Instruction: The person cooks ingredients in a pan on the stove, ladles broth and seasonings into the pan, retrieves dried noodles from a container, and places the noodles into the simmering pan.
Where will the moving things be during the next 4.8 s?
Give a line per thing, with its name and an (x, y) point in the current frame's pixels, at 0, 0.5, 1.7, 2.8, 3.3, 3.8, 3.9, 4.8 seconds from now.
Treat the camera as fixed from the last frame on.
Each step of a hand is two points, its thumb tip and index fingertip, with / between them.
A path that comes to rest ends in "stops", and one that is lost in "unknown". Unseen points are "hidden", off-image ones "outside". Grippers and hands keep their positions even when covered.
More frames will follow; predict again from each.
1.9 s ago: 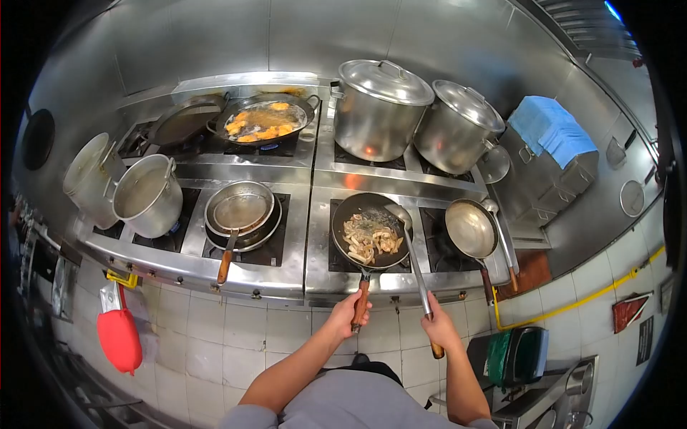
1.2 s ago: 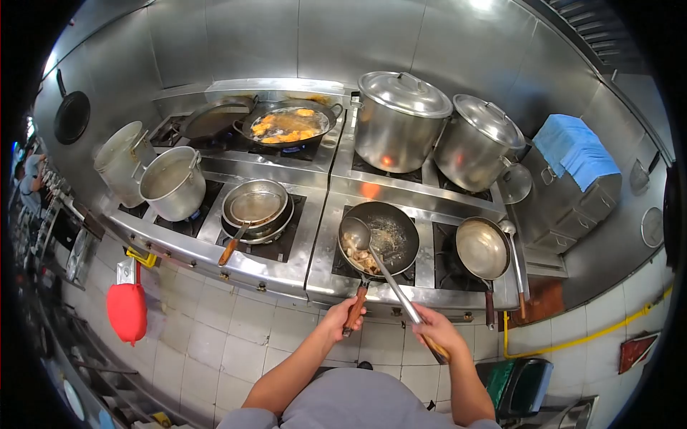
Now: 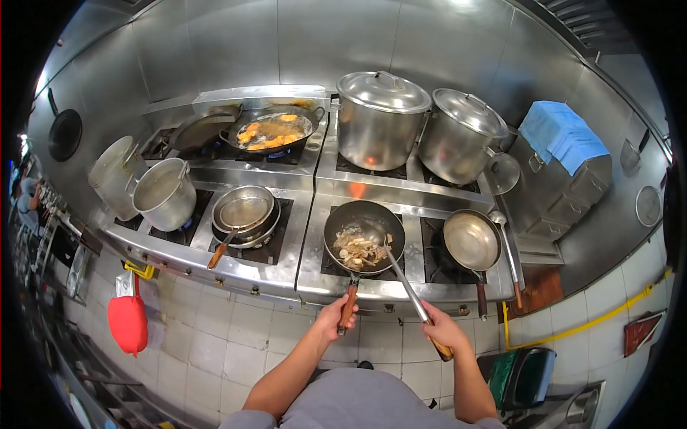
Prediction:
long steel ladle with wooden grip: (403, 279) (395, 279) (404, 277) (380, 272) (401, 276) (382, 279) (384, 291) (405, 271)
right hand: (421, 329)/(418, 302) (405, 324)/(407, 297) (410, 323)/(413, 298) (394, 313)/(393, 288) (413, 316)/(418, 289) (402, 322)/(402, 296) (407, 336)/(403, 309) (407, 315)/(414, 289)

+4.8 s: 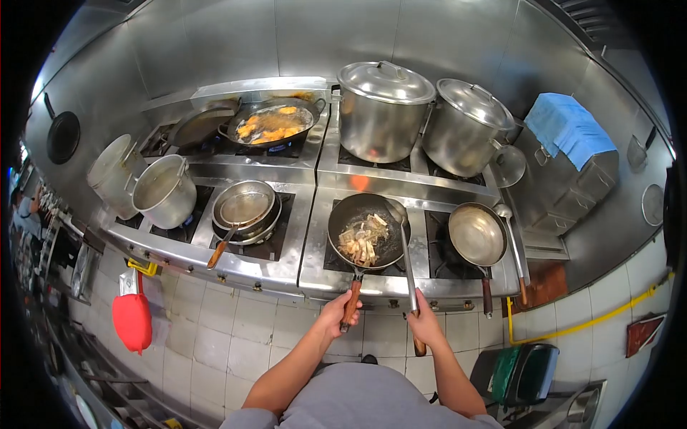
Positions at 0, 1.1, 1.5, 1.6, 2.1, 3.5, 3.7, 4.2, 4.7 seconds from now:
black frying pan with wooden handle: (368, 235) (369, 235) (368, 235) (368, 234) (369, 234) (370, 233) (372, 233) (374, 234) (362, 253)
long steel ladle with wooden grip: (409, 268) (400, 264) (405, 282) (413, 273) (408, 272) (395, 288) (405, 274) (413, 274) (413, 293)
left hand: (349, 288)/(359, 293) (349, 288)/(358, 293) (349, 288)/(358, 293) (350, 288)/(358, 293) (351, 288)/(359, 293) (352, 287)/(361, 292) (353, 286)/(362, 292) (362, 286)/(371, 292) (353, 316)/(357, 320)
right hand: (411, 313)/(418, 286) (403, 302)/(410, 276) (444, 321)/(432, 296) (448, 317)/(439, 293) (412, 318)/(415, 291) (422, 329)/(416, 305) (417, 320)/(419, 293) (418, 331)/(424, 306) (421, 339)/(422, 332)

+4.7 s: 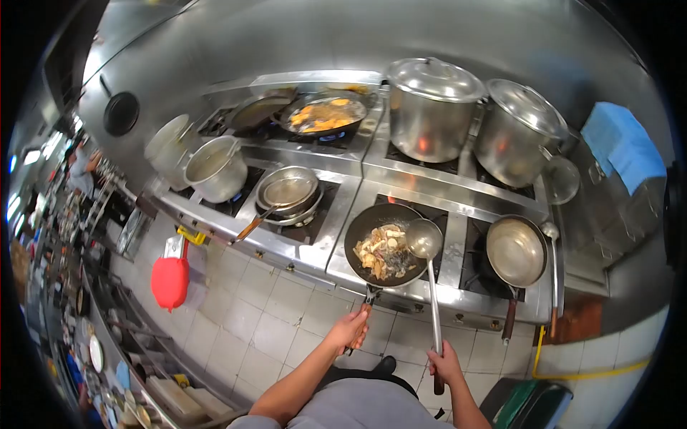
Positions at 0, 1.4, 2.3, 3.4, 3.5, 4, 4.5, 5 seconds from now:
black frying pan with wooden handle: (386, 249) (134, 237) (136, 200) (133, 199) (135, 199) (136, 196) (134, 195) (132, 192)
long steel ladle with wooden grip: (434, 300) (132, 201) (141, 154) (134, 209) (137, 211) (148, 160) (141, 153) (122, 159)
left hand: (364, 310)/(369, 315) (139, 282)/(146, 284) (137, 230)/(142, 232) (133, 228)/(136, 230) (135, 228)/(137, 230) (136, 228)/(138, 230) (135, 225)/(137, 226) (133, 222)/(136, 222)
right hand: (429, 349)/(432, 343) (140, 220)/(142, 210) (142, 145)/(145, 147) (133, 217)/(139, 217) (136, 222)/(142, 219) (151, 175)/(154, 158) (141, 144)/(145, 146) (124, 153)/(126, 159)

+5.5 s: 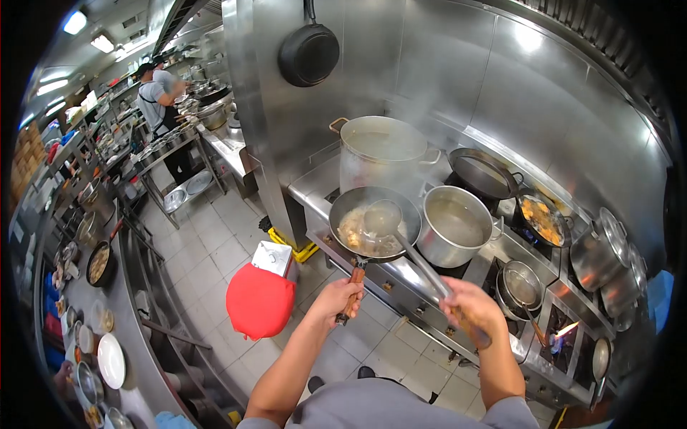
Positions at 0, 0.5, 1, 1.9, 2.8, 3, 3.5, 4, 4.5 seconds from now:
black frying pan with wooden handle: (374, 227) (368, 222) (362, 217) (364, 224) (453, 337) (482, 366) (542, 389) (586, 350) (583, 340)
long steel ladle with wooden grip: (423, 266) (418, 164) (400, 151) (418, 230) (476, 384) (491, 413) outside outside outside
left hand: (361, 283)/(362, 283) (358, 283)/(358, 286) (354, 277)/(354, 277) (347, 280)/(348, 280) (413, 410)/(412, 401) outside/(434, 423) (498, 427)/(497, 422) (557, 383)/(554, 382) (567, 376)/(563, 378)
right hand: (447, 299)/(435, 279) (422, 185)/(421, 173) (407, 140)/(411, 146) (443, 237)/(436, 248) (478, 424)/(485, 426) outside outside outside outside

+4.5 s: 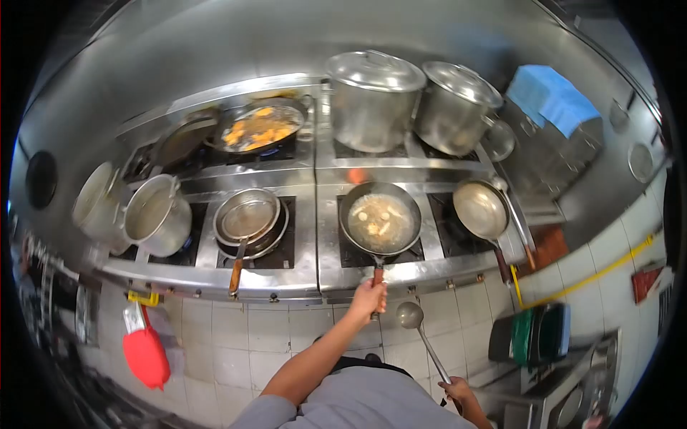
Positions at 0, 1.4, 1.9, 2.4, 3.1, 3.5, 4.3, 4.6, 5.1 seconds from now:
long steel ladle with wooden grip: (432, 352) outside hidden hidden hidden hidden hidden hidden hidden
left hand: (386, 281)/(384, 285) outside unknown
right hand: (439, 382)/(445, 386) outside unknown

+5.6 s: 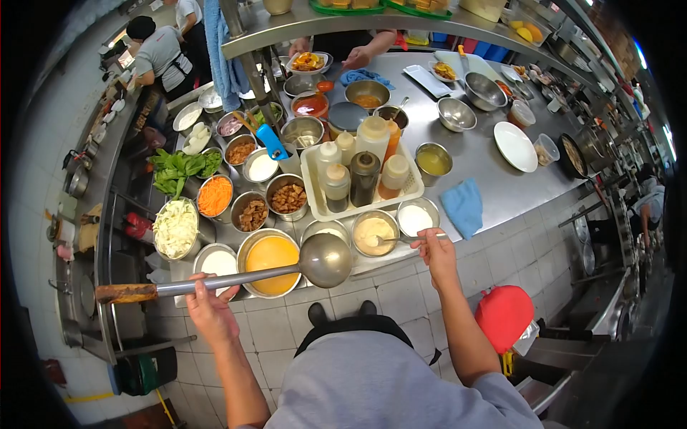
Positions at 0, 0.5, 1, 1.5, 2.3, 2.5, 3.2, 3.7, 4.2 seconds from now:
long steel ladle with wooden grip: (235, 279) (198, 291) (184, 301) (191, 270) (274, 269) (380, 272) (472, 396) outside outside
small metal spoon: (399, 239) (346, 242) (337, 249) (333, 236) (327, 251) (327, 251) (327, 251) (327, 251) hidden
translucent squeeze bottle partly filled with dark sauce: (336, 188) (336, 188) (336, 188) (336, 188) (336, 188) (336, 188) (336, 188) (333, 187) (357, 341)
left hand: (198, 282)/(199, 271) (162, 298)/(163, 287) (151, 310)/(151, 299) (165, 272)/(166, 263) (255, 263)/(257, 252) (383, 267)/(380, 256) (346, 185)/(327, 160) (344, 206)/(332, 178) (371, 336)/(382, 335)
right hand: (430, 228)/(419, 233) (356, 240)/(357, 239) (345, 238)/(342, 244) (360, 225)/(352, 229) (257, 359)/(235, 337) (323, 263)/(287, 245) (440, 413)/(430, 417) outside outside

